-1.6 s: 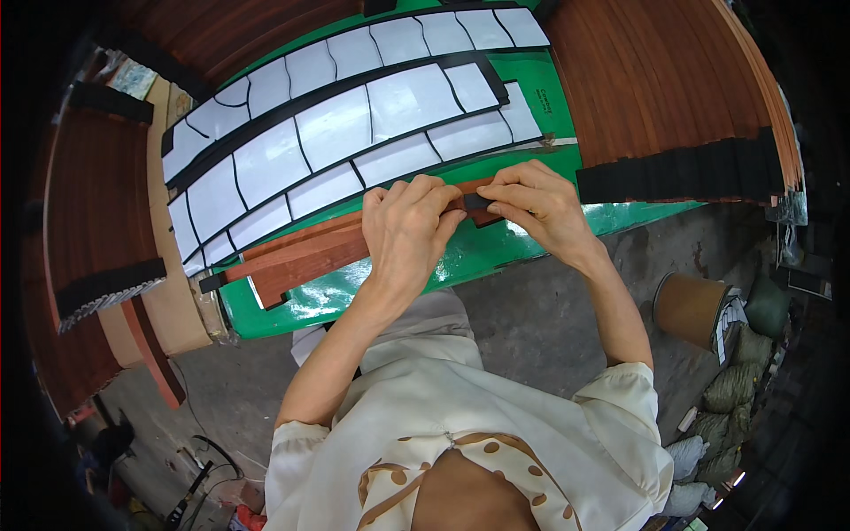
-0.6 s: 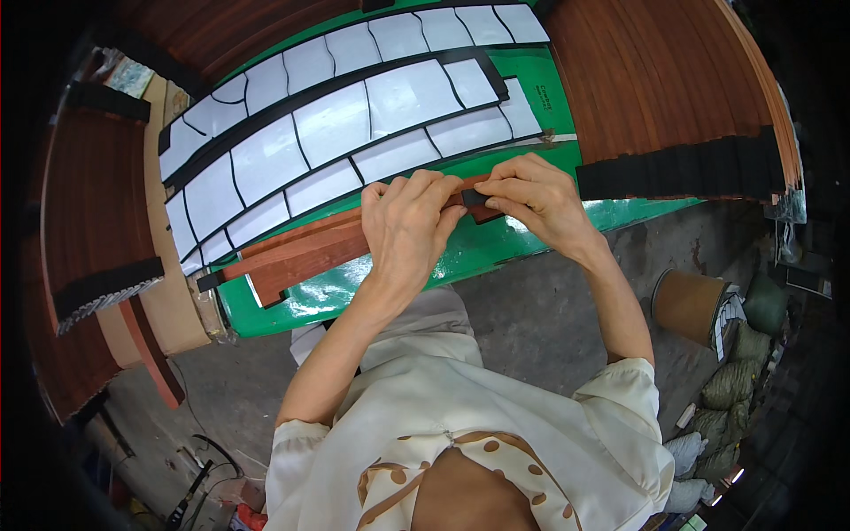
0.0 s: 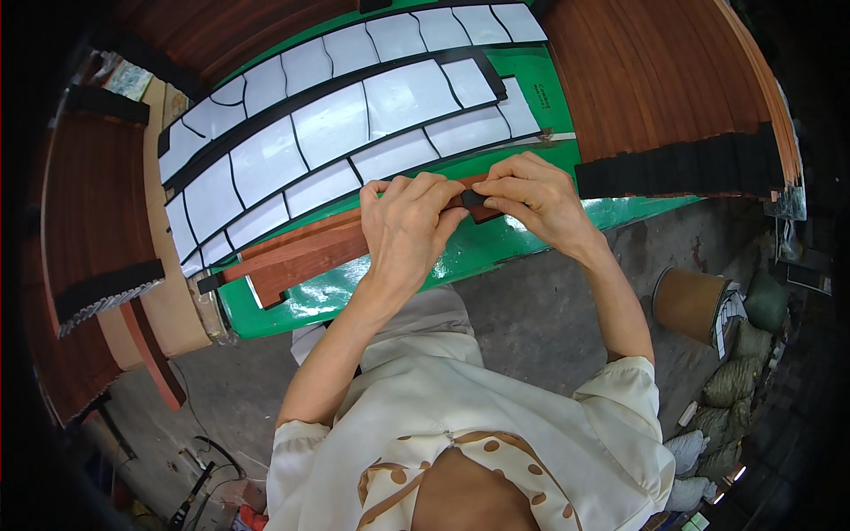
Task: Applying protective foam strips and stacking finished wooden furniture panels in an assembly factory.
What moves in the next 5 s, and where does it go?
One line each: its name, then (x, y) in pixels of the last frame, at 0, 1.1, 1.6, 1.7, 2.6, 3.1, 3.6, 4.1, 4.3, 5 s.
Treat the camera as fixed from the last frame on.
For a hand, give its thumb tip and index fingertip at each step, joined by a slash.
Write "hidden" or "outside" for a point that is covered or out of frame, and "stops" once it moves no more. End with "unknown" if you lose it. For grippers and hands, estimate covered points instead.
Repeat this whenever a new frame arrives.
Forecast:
reddish-brown wooden panel: (345, 239) (342, 232) (342, 231) (342, 230) (349, 230) (335, 236) (352, 239) (367, 216) (347, 215) (347, 215)
reddish-brown wooden panel: (149, 349) (149, 349) (149, 349) (149, 349) (149, 349) (149, 349) (149, 349) (149, 349) (149, 349) (105, 358)
small black foam piece: (471, 198) (483, 193) (482, 193) (482, 193) (501, 193) (509, 191) (518, 197) hidden hidden hidden
left hand: (460, 211)/(457, 190) (462, 209)/(455, 191) (460, 208)/(455, 190) (459, 208)/(455, 190) (460, 205)/(469, 186) (478, 219)/(491, 203) (224, 302)/(215, 289) (282, 302)/(261, 283) (203, 335)/(177, 328) (144, 376)/(139, 369)
right hand: (491, 206)/(482, 188) (505, 196)/(502, 178) (504, 201)/(501, 179) (503, 201)/(500, 180) (483, 191)/(488, 167) (517, 177)/(516, 153) (534, 179)/(522, 180) (538, 180)/(538, 168) (539, 166)/(543, 150) (410, 182)/(387, 183)

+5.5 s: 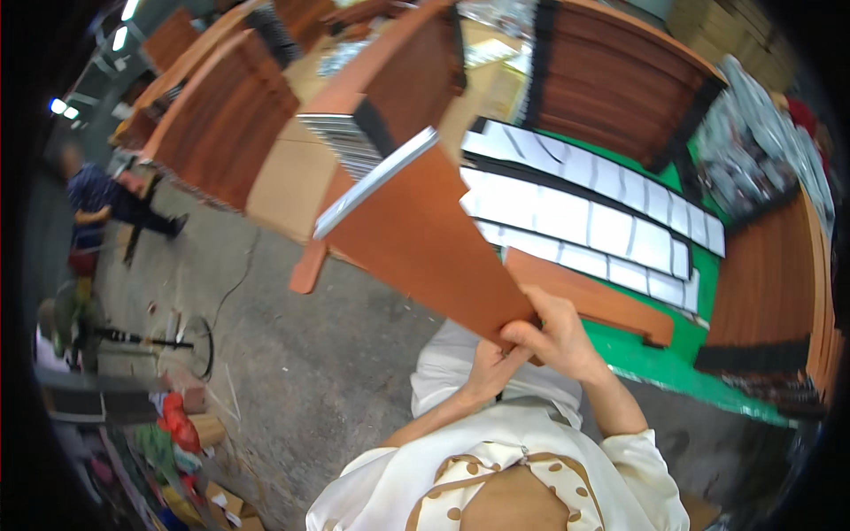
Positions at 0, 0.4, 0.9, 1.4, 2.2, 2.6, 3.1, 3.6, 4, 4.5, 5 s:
reddish-brown wooden panel: (432, 246) (596, 304) (595, 295) (591, 298) (591, 298) (591, 298) (591, 298) (627, 316) stops
small black foam piece: hidden hidden hidden hidden (505, 129) (529, 212) (541, 304) (541, 271) stops
left hand: (531, 342)/(529, 323) (514, 279)/(504, 253) (508, 279)/(513, 249) (513, 187)/(503, 165) (502, 164)/(495, 152) (519, 230)/(516, 216) (512, 316)/(506, 272) (527, 282)/(525, 263) stops
right hand: (511, 325)/(517, 285) (616, 323)/(625, 304) (619, 311)/(629, 279) (510, 150)/(506, 146) (521, 136)/(517, 137) (548, 235)/(545, 218) (547, 317)/(552, 296) (550, 287)/(552, 267) stops

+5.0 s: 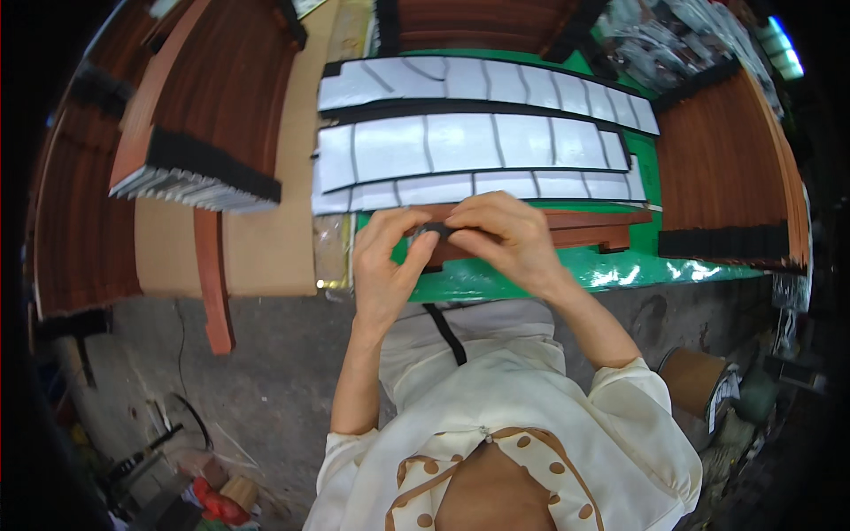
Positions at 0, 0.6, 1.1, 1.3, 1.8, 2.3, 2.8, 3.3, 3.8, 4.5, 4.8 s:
reddish-brown wooden panel: (558, 228) (529, 236) (529, 236) (529, 236) (529, 236) (529, 236) (507, 232) stops
small black foam piece: hidden hidden hidden hidden (647, 109) (688, 200) (651, 221) stops
left hand: (432, 240)/(424, 222) (400, 228)/(393, 210) (595, 196)/(600, 171) (587, 198)/(588, 175) (611, 139)/(601, 132) (655, 198)/(656, 178) (613, 228)/(611, 209) (614, 227)/(611, 211) (614, 227)/(611, 211) (619, 222)/(617, 210) (619, 222)/(618, 210)
right hand: (457, 238)/(456, 220) (570, 177)/(565, 165) (605, 141)/(599, 132) (603, 141)/(599, 134) (635, 114)/(633, 108) (657, 204)/(666, 188) (641, 227)/(644, 211) (635, 225)/(637, 210) stops

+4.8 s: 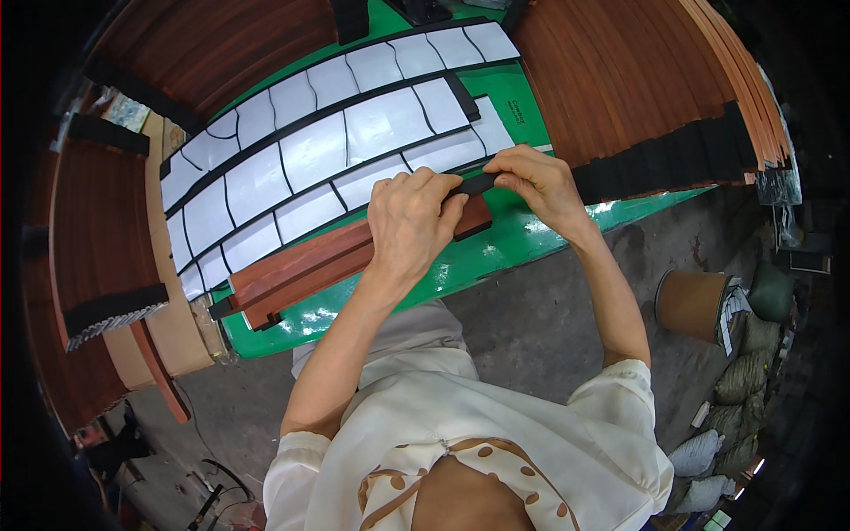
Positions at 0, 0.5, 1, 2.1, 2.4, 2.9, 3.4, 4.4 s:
reddish-brown wooden panel: (348, 258) (348, 255) (365, 246) (350, 253) stops
white-backed foam sheet: (315, 155) (315, 155) (315, 155) (270, 104) (288, 206) (305, 207) stops
stack of black foam sheets: hidden hidden hidden (289, 156) (289, 156) (289, 156) (313, 149) (302, 202)
left hand: (461, 198)/(454, 183) (451, 206)/(465, 185) (471, 208)/(478, 189) (158, 234)/(154, 226) (196, 300)/(190, 290) (175, 275)/(175, 260) (195, 221)/(184, 214) (188, 264)/(194, 266)
right hand: (496, 182)/(492, 167) (478, 176)/(478, 161) (519, 161)/(512, 145) (467, 61)/(457, 50) (489, 141)/(475, 129) (486, 96)/(479, 86) (467, 83)/(471, 88) (475, 119)/(480, 125)

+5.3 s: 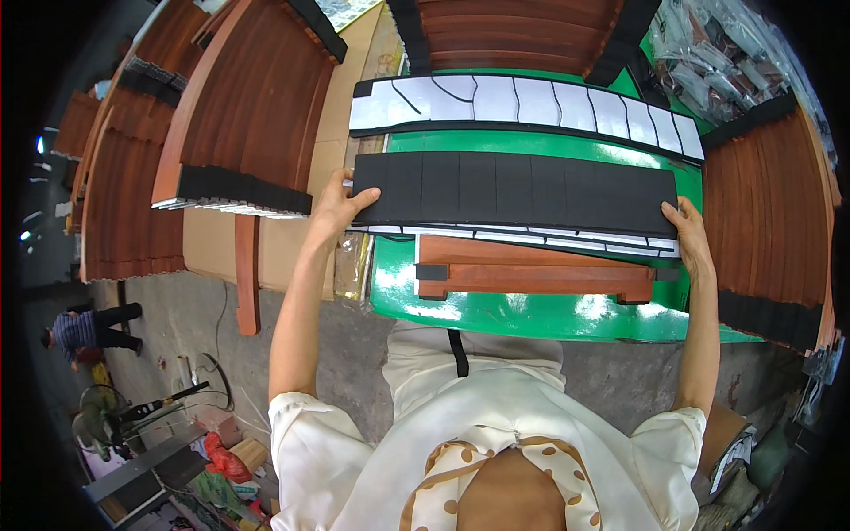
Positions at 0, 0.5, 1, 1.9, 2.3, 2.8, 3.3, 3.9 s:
reddish-brown wooden panel: (247, 263) (247, 263) (247, 263) (247, 263) (248, 239) (205, 320) (579, 183) (528, 267)
stack of black foam sheets: (525, 191) (523, 180) (523, 178) (510, 172) stops
left hand: (375, 191)/(357, 180) (391, 199)/(386, 173) (383, 225)/(389, 214) (375, 294)/(365, 277) (263, 263)/(237, 252) (273, 341)/(236, 327) (516, 355)/(502, 321) (437, 278)/(429, 252)
right hand: (662, 203)/(660, 201) (668, 194)/(674, 179) (655, 200)/(649, 189) (672, 278)/(673, 266) (669, 247)/(664, 242) (544, 297)/(536, 301) (520, 322)/(530, 276) (566, 287)/(561, 252)

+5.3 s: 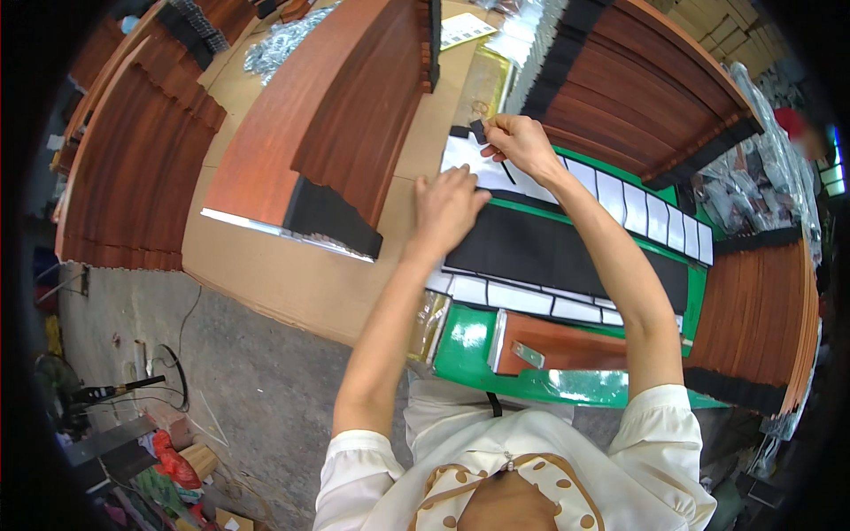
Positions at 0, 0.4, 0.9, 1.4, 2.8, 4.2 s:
reddish-brown wooden panel: (582, 348) (582, 348) (582, 348) (631, 360) (577, 356) (587, 345)
small black foam piece: (478, 131) (529, 267) (560, 334) (538, 331) (545, 340) (556, 348)
left hand: (485, 195)/(474, 173) (536, 291)/(529, 276) (537, 369)/(533, 335) (533, 352)/(537, 331) (525, 354)/(543, 340) (451, 280)/(449, 262)
right hand: (492, 137)/(489, 139) (556, 293)/(559, 289) (570, 367)/(577, 352) (557, 358)/(562, 343) (575, 350)/(567, 339) (479, 251)/(456, 246)

